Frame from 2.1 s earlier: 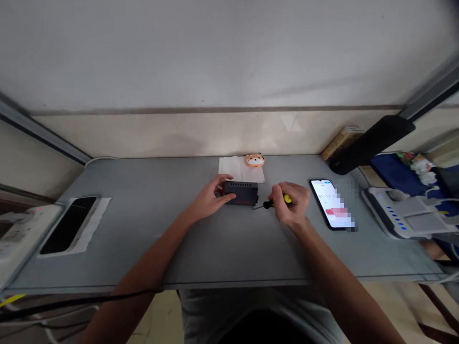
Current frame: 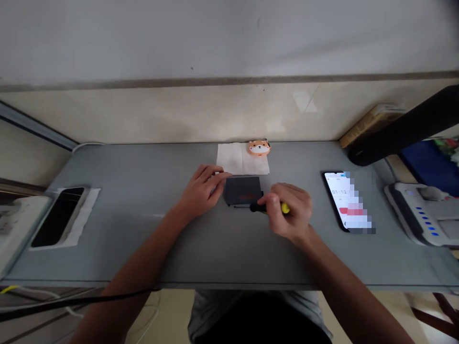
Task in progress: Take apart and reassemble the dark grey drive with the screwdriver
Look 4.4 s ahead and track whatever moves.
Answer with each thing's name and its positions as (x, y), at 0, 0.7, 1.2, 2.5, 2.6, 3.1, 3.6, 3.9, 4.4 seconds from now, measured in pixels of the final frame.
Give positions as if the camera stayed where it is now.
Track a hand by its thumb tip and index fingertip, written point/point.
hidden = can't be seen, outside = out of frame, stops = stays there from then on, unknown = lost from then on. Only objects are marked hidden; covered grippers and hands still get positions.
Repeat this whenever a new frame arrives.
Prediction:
black and yellow screwdriver: (261, 207) (253, 205) (259, 198) (306, 167) (303, 167) (286, 195) (285, 197) (273, 208) (274, 208)
dark grey drive: (243, 190) (243, 190) (243, 190) (247, 191) (246, 189) (239, 204) (239, 206) (242, 207) (243, 207)
left hand: (220, 180)/(230, 178) (223, 183)/(225, 186) (222, 210)/(223, 202) (237, 191)/(238, 180) (237, 196)/(239, 180) (233, 183)/(247, 190) (229, 180)/(239, 190) (235, 186)/(243, 198) (243, 201)/(251, 206)
right hand: (273, 191)/(266, 210) (258, 190)/(252, 205) (272, 177)/(259, 195) (339, 150)/(312, 164) (339, 150)/(310, 165) (307, 179)/(284, 196) (311, 173)/(285, 197) (289, 182)/(271, 209) (289, 181)/(270, 208)

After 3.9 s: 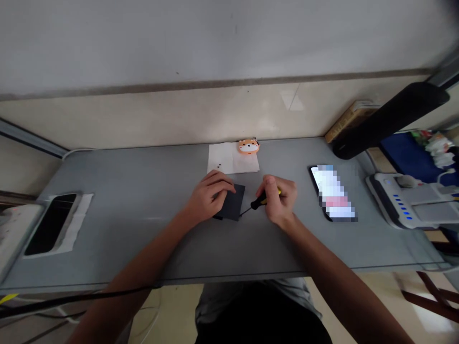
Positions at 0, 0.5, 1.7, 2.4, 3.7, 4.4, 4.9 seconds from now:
black and yellow screwdriver: (259, 202) (260, 202) (263, 203) (278, 186) (280, 183) (279, 183) (283, 179)
left hand: (225, 184)/(234, 195) (234, 198)/(242, 202) (242, 205)/(245, 203) (245, 198)/(240, 199) (248, 203)/(244, 205) (246, 200)/(244, 199) (220, 165)/(218, 170)
right hand: (270, 176)/(259, 203) (271, 175)/(258, 202) (280, 176)/(264, 200) (291, 154)/(279, 179) (305, 152)/(284, 177) (305, 152)/(282, 177) (309, 149)/(285, 172)

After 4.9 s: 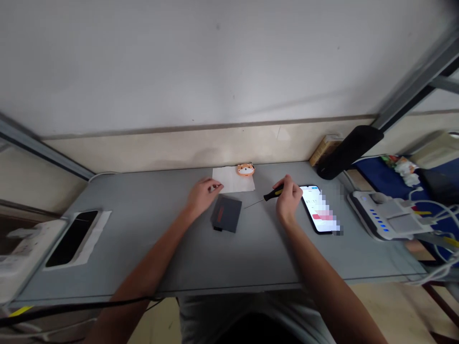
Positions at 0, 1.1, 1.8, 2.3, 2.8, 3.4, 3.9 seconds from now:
black and yellow screwdriver: (272, 195) (271, 198) (268, 196) (269, 200) (270, 201) (256, 202) (269, 198)
dark grey drive: (226, 214) (232, 220) (243, 210) (245, 209) (245, 208) (236, 209) (233, 209)
dark grey drive cover: hidden hidden hidden hidden hidden (246, 206) (258, 204)
left hand: (222, 184)/(220, 189) (230, 226)/(236, 201) (235, 226)/(235, 202) (238, 224)/(236, 202) (241, 223)/(238, 199) (232, 222)/(234, 203) (222, 218)/(223, 206)
right hand: (288, 172)/(274, 189) (282, 175)/(275, 192) (274, 173)/(274, 194) (277, 179)/(275, 199) (291, 187)/(281, 202) (266, 181)/(262, 198) (285, 173)/(278, 191)

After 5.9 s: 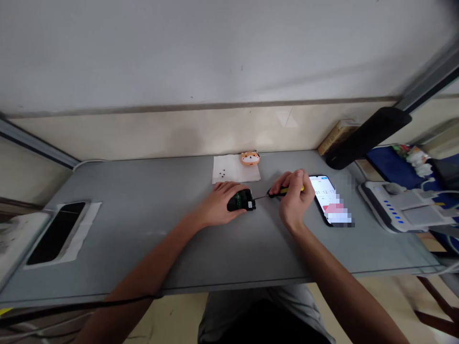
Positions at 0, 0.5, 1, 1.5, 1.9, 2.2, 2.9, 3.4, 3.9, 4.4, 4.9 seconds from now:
black and yellow screwdriver: (275, 193) (270, 195) (241, 180) (242, 178) (241, 175) (242, 175) (242, 168) (240, 169) (246, 168) stops
left hand: (243, 209)/(248, 191) (221, 188)/(227, 190) (225, 190)/(232, 193) stops
right hand: (299, 170)/(286, 188) (288, 173)/(279, 191) (245, 150)/(243, 173) (252, 151)/(247, 171) (245, 156)/(256, 164) (246, 156)/(255, 163) (257, 142)/(243, 155) (255, 142)/(247, 160) (255, 142)/(251, 162) (259, 142)/(252, 161) (258, 144)/(248, 162)

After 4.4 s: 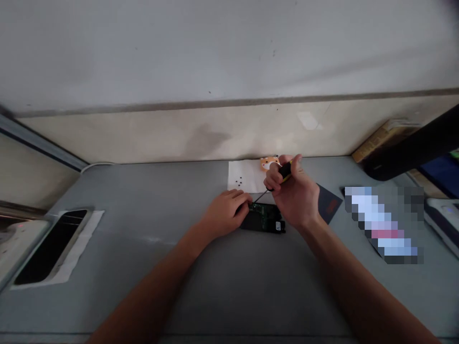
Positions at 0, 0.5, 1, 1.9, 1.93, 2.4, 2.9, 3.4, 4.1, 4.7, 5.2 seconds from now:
right hand: (299, 146)/(285, 170) (298, 148)/(282, 171) (297, 154)/(280, 183) (297, 156)/(281, 183) (297, 157)/(281, 184) (297, 157)/(282, 185) (299, 154)/(284, 184) (299, 157)/(283, 185) (300, 153)/(285, 183) (299, 156)/(283, 184) (301, 156)/(284, 183)

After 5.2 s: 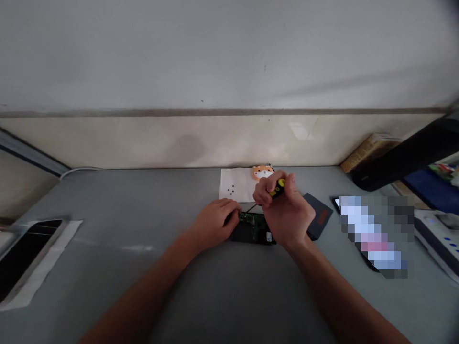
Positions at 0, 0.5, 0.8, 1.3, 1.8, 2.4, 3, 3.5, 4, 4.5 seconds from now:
black and yellow screwdriver: (274, 190) (272, 192) (274, 191) (272, 192) (273, 191) (277, 190) (354, 172) (376, 176) (356, 179) (303, 193)
left hand: (235, 212)/(240, 216) (236, 212)/(240, 216) (236, 212)/(241, 216) (236, 212)/(240, 217) (235, 212)/(239, 217) (239, 215)/(244, 213) (247, 200)/(245, 205) (264, 204)/(262, 194) (263, 237)/(267, 212) (262, 237)/(264, 214)
right hand: (291, 168)/(275, 194) (291, 168)/(275, 195) (292, 169)/(277, 194) (289, 168)/(275, 194) (289, 169)/(276, 195) (297, 163)/(281, 191) (400, 139)/(362, 166) (406, 144)/(362, 172) (361, 151)/(342, 180) (297, 167)/(299, 186)

